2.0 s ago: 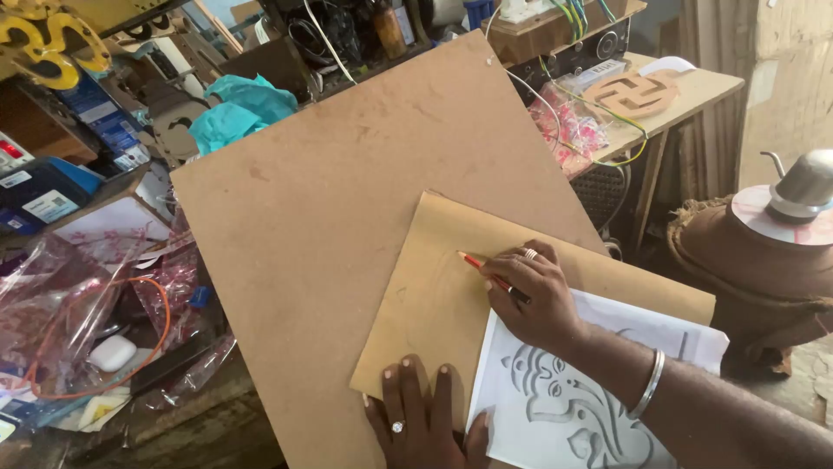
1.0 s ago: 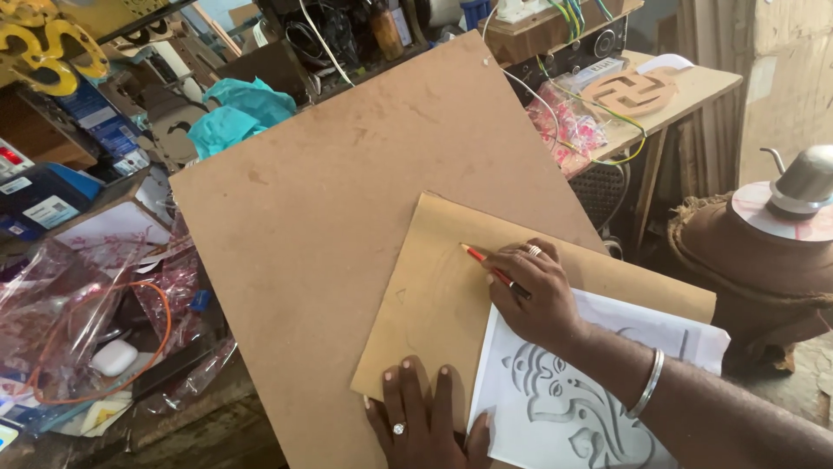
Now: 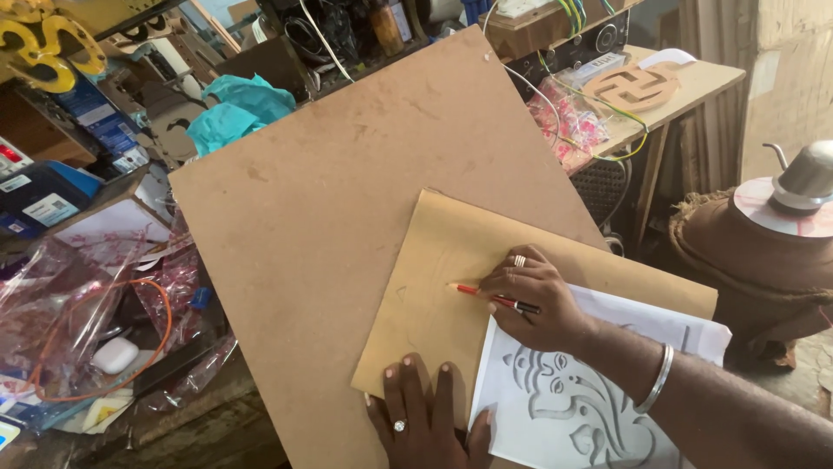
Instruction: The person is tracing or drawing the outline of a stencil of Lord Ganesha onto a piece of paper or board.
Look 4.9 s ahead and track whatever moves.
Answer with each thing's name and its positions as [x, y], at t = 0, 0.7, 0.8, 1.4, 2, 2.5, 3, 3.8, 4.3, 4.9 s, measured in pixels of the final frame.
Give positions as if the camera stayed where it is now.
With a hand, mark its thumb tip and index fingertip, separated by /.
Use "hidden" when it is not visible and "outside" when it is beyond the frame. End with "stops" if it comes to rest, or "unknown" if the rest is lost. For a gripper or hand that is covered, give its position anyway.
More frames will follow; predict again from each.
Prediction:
red and black pencil: [493, 297] [487, 310] [491, 306] [486, 326] stops
right hand: [493, 305]/[485, 293] [490, 318]/[480, 312] [496, 314]/[482, 308] [485, 333]/[476, 322] stops

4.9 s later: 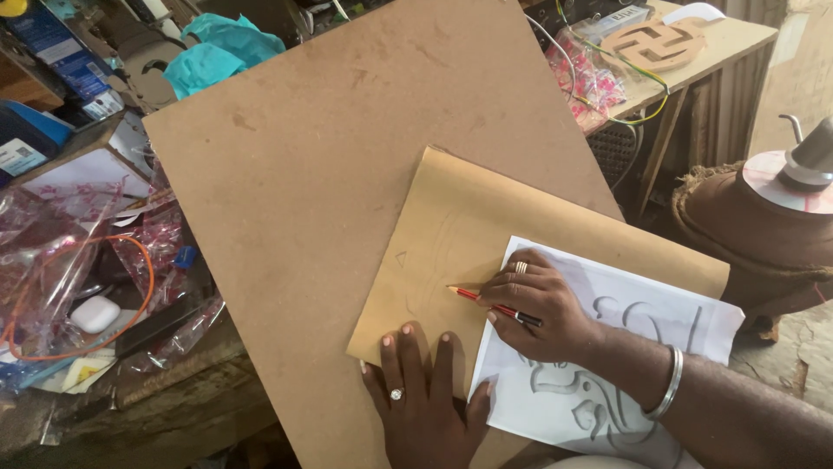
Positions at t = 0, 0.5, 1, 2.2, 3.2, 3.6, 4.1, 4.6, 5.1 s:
red and black pencil: [493, 305] [494, 305] [495, 306] [495, 309] [500, 307] [512, 286] [542, 320] [529, 325] [540, 338]
right hand: [492, 312]/[483, 301] [495, 311]/[484, 302] [493, 313]/[484, 301] [494, 315]/[484, 303] [498, 312]/[489, 301] [518, 289]/[507, 283] [537, 329]/[529, 314] [525, 330]/[517, 319] [537, 344]/[527, 331]

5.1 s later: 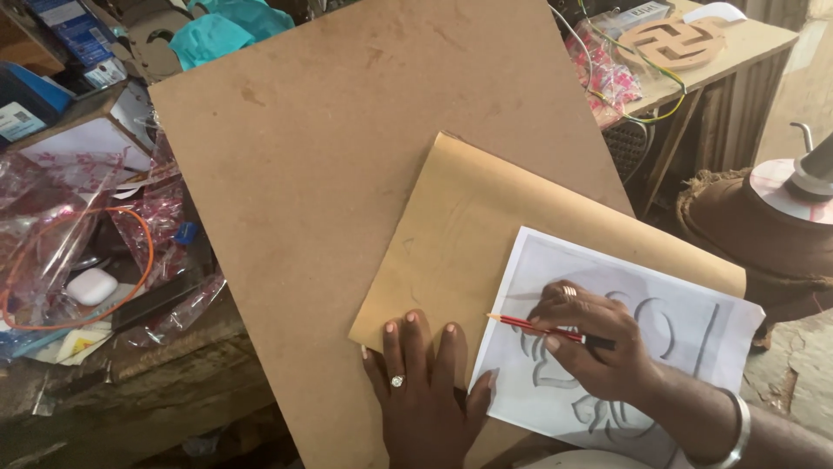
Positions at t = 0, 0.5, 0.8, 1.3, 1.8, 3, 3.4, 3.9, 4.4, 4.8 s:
red and black pencil: [549, 331] [574, 319] [552, 321] [502, 323] [496, 317] [511, 291] [511, 292] [508, 301] [501, 308] [495, 315]
right hand: [545, 337]/[536, 323] [572, 326]/[565, 310] [544, 330]/[538, 318] [498, 328]/[489, 321] [496, 323]/[487, 317] [511, 302]/[504, 292] [512, 303]/[503, 293] [504, 309]/[500, 298] [498, 316]/[494, 308] [494, 323]/[487, 317]

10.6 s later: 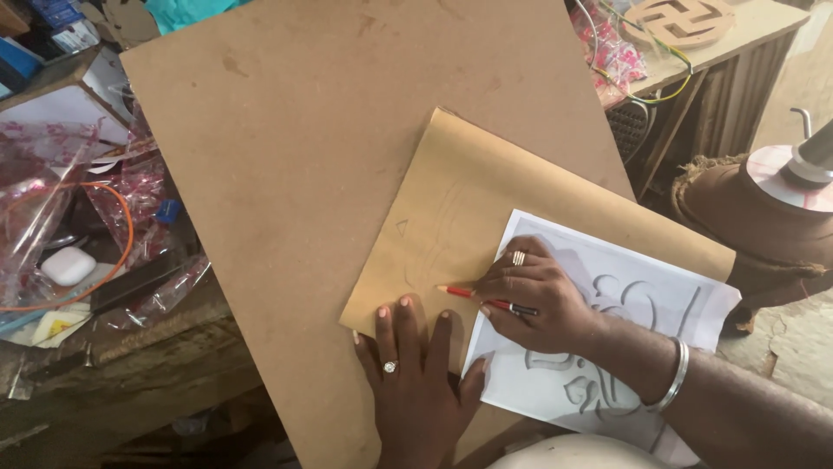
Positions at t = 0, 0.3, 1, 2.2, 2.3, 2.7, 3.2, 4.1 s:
red and black pencil: [488, 300] [488, 301] [491, 294] [496, 285] [495, 284] [503, 286] [499, 314] [497, 310]
right hand: [486, 307]/[480, 297] [486, 309]/[479, 297] [489, 302]/[481, 288] [491, 294]/[489, 281] [492, 294]/[488, 279] [498, 293]/[493, 279] [498, 319]/[490, 317] [494, 314]/[487, 314]

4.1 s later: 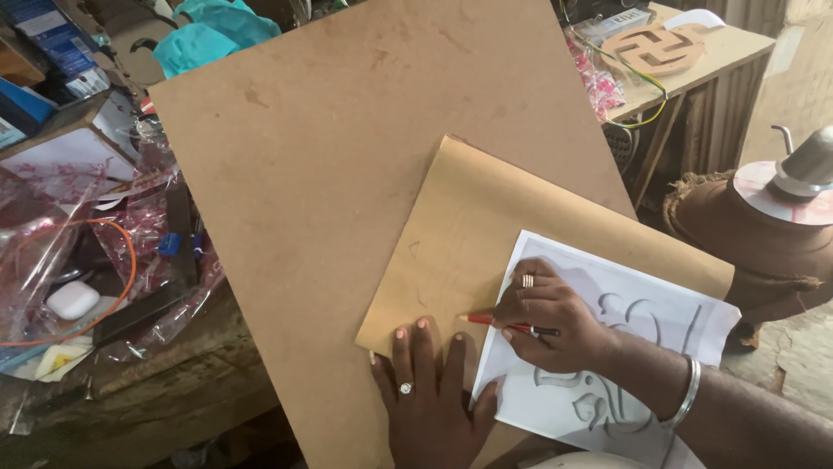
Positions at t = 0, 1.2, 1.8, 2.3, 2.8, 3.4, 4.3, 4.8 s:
red and black pencil: [509, 324] [511, 307] [515, 302] [512, 302] [507, 315] [507, 321] [499, 317] [506, 306]
right hand: [506, 328]/[500, 328] [509, 310]/[504, 304] [513, 307]/[508, 301] [509, 307]/[507, 301] [506, 319]/[498, 315] [503, 328]/[497, 323] [498, 324]/[492, 317] [503, 311]/[498, 303]

